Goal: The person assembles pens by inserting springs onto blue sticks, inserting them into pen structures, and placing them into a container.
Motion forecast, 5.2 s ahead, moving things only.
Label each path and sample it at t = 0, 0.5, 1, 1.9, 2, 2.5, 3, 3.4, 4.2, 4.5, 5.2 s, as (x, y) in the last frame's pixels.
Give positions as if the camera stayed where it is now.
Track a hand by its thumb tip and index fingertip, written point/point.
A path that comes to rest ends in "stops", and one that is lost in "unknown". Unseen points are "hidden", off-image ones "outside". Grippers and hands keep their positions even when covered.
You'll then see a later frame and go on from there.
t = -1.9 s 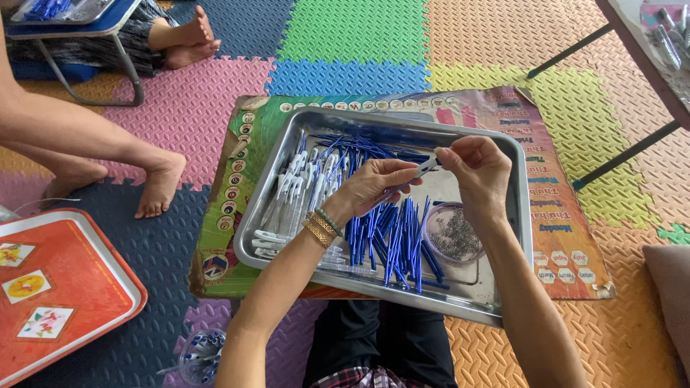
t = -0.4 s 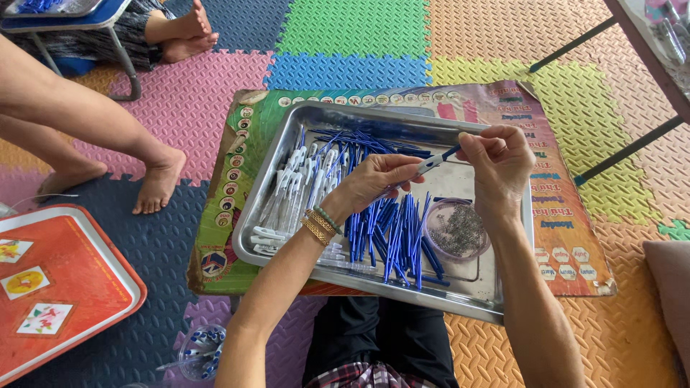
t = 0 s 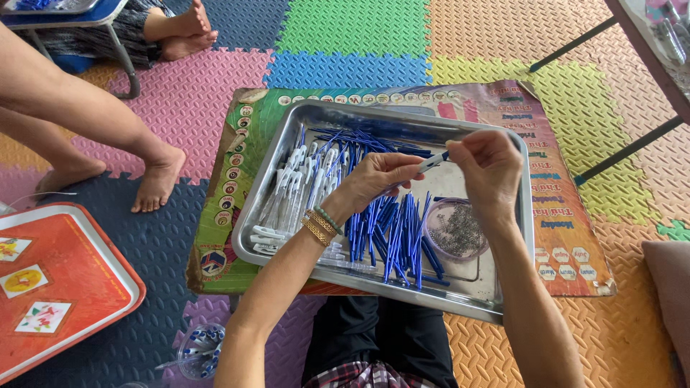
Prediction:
right hand: (449, 141)/(462, 137) (439, 147)/(443, 143) (465, 134)/(470, 128) (477, 129)/(479, 137) (476, 128)/(478, 138) (467, 135)/(471, 133) (463, 139)/(468, 133) (440, 147)/(443, 144) (449, 137)/(448, 127) (444, 141)/(450, 133) (441, 141)/(448, 129)

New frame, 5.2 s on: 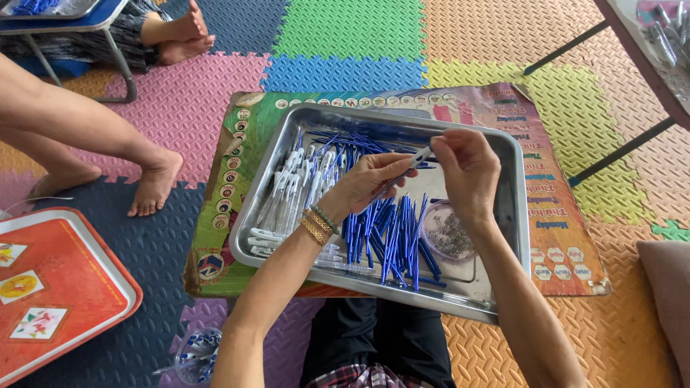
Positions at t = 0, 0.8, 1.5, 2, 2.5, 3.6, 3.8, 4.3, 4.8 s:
blue pen stick: (437, 153) (439, 153) (460, 147) (452, 149) (445, 152) hidden hidden hidden hidden
right hand: (436, 143)/(443, 131) (447, 138)/(451, 137) (488, 130)/(489, 126) (473, 136)/(473, 127) (461, 141)/(460, 130) (436, 141)/(440, 142) (434, 146)/(437, 142) (429, 147)/(424, 149) (429, 156)/(441, 141)

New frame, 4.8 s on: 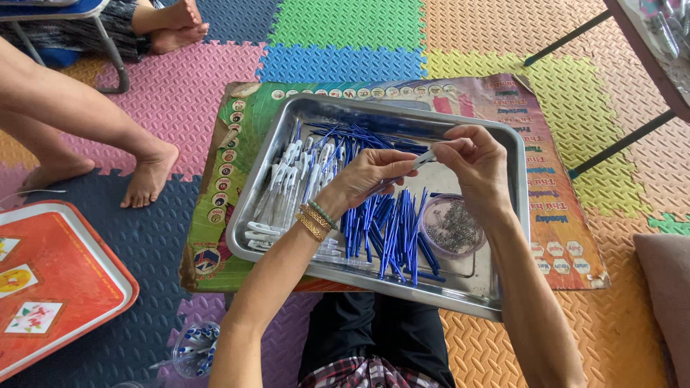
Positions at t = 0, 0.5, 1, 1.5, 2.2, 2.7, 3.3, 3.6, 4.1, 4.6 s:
clear pen barrel with white clip: (409, 168) (407, 163) (410, 166) (407, 160) (411, 163) (409, 167) (409, 162) (405, 164) (397, 146) (113, 275)
blue pen stick: hidden (436, 143) (436, 144) (407, 160) (410, 164) (404, 171) (407, 164) (405, 164) (397, 146) (116, 278)
left hand: (411, 165)/(417, 157) (411, 160)/(420, 152) (414, 164)/(422, 160) (409, 158)/(418, 156) (411, 158)/(423, 159) (408, 157)/(417, 158) (410, 154)/(420, 157) (410, 153)/(418, 157) (399, 146)/(410, 139) (119, 268)/(102, 250)
right hand: (430, 149)/(443, 134) (445, 136)/(449, 131) (442, 135)/(446, 128) (440, 138)/(447, 127) (449, 135)/(457, 121) (433, 146)/(441, 137) (444, 139)/(450, 120) (438, 141)/(438, 133) (459, 130)/(467, 117) (402, 180)/(399, 168)

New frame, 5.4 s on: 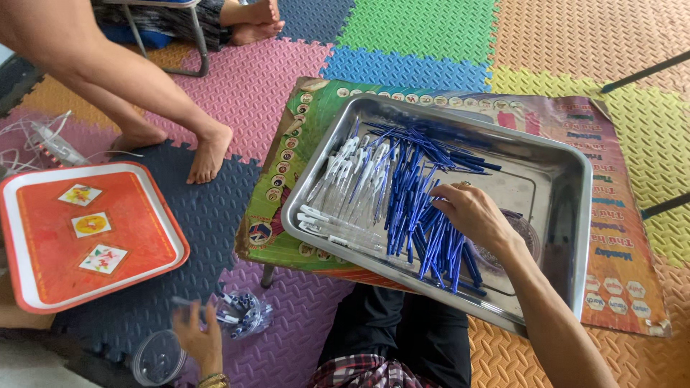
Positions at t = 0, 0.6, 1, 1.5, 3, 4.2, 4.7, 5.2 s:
blue pen stick: hidden hidden hidden hidden hidden (469, 210) (478, 210) (484, 206)
left hand: (210, 301)/(195, 295) (221, 304)/(229, 295) (240, 302)/(237, 289) (247, 292)/(233, 284) (452, 203)/(449, 201) (482, 198)/(486, 195) (498, 202)/(502, 187) (500, 204)/(496, 194)
right hand: (434, 203)/(431, 193) (436, 202)/(434, 196) (441, 201)/(440, 196) (445, 200)/(445, 193) (478, 238)/(473, 233) (487, 244)/(492, 241) (487, 240)/(489, 230) (498, 221)/(503, 208)

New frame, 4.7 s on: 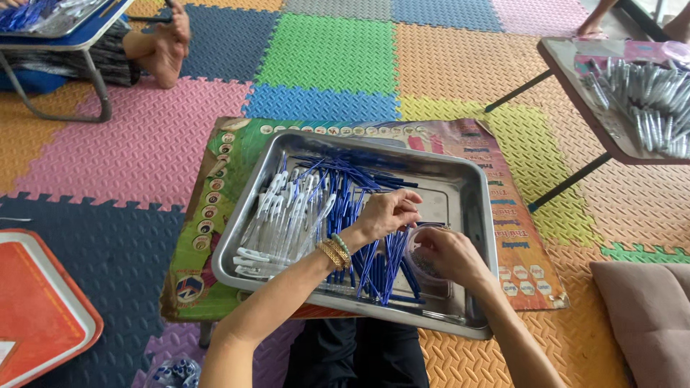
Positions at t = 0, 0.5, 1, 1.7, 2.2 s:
blue pen stick: (404, 226) (408, 222) (408, 224) (406, 225) (398, 210)
left hand: (419, 216)/(420, 202) (420, 218)/(416, 209) (417, 232)/(421, 221) (413, 240)/(417, 225) (401, 182)/(416, 205)
right hand: (416, 252)/(417, 243) (423, 233)/(425, 221) (425, 236)/(425, 227) (419, 241)/(419, 233) (422, 233)/(421, 224)

